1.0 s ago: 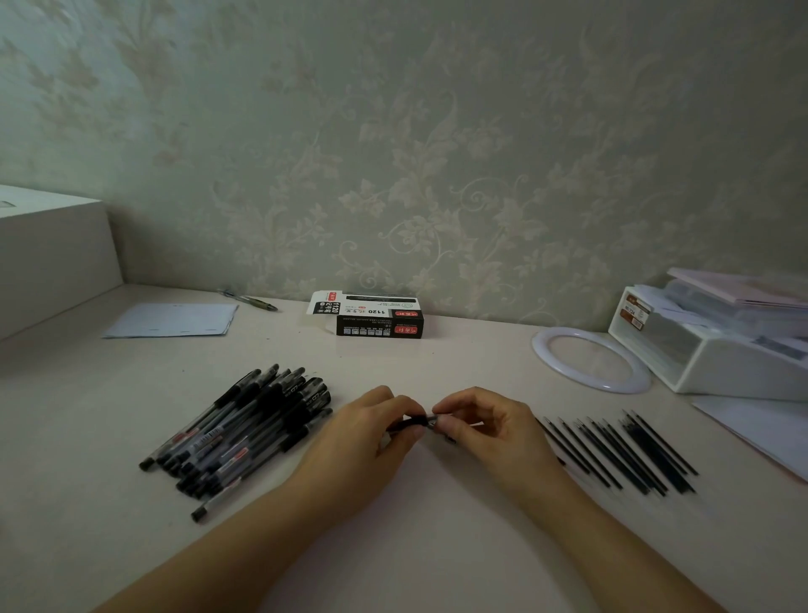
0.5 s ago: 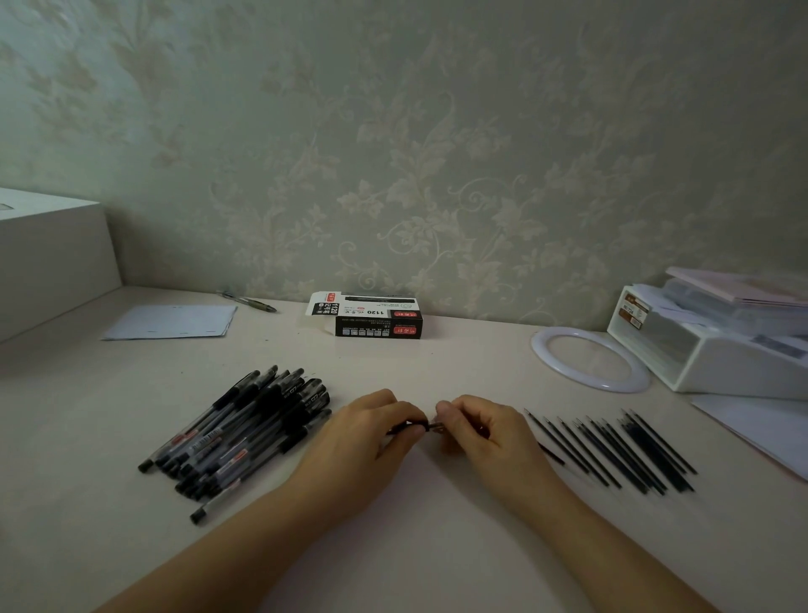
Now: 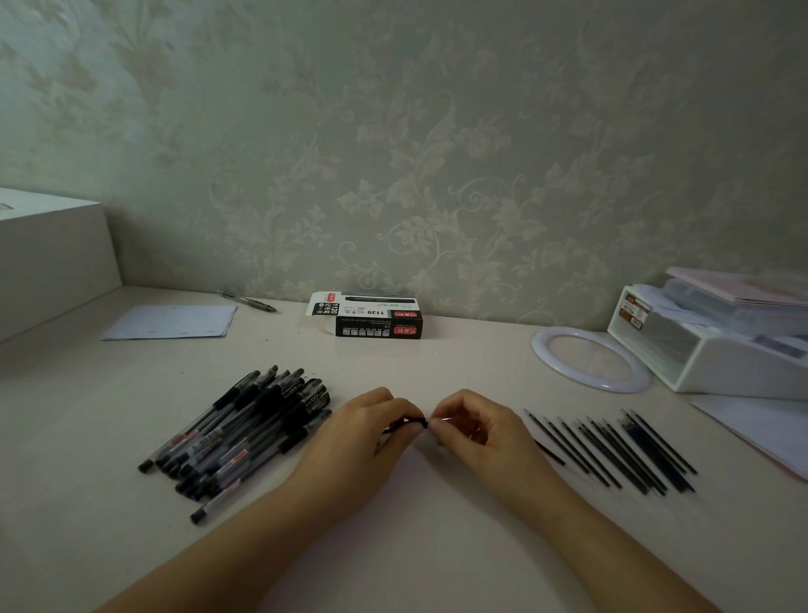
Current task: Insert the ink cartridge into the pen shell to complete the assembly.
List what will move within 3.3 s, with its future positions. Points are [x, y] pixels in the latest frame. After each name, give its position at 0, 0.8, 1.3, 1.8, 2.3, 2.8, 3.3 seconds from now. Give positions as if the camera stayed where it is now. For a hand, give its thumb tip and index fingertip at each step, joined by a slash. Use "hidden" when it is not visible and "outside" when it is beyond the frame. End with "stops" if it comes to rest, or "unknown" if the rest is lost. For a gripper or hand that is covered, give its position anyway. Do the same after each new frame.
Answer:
clear pen cap with black clip: [441, 434] [441, 434] [441, 434] [449, 409] [432, 418] [429, 426] [431, 433]
left hand: [422, 422]/[431, 418] [422, 422]/[431, 419] [411, 412]/[416, 409] [406, 414]/[413, 411] [418, 427]/[403, 422] [419, 428]/[404, 429] [424, 430]/[409, 433]
right hand: [429, 422]/[431, 427] [434, 416]/[437, 436] [445, 409]/[447, 403] [451, 414]/[447, 410] [437, 423]/[428, 416] [437, 425]/[428, 425] [436, 421]/[432, 438]

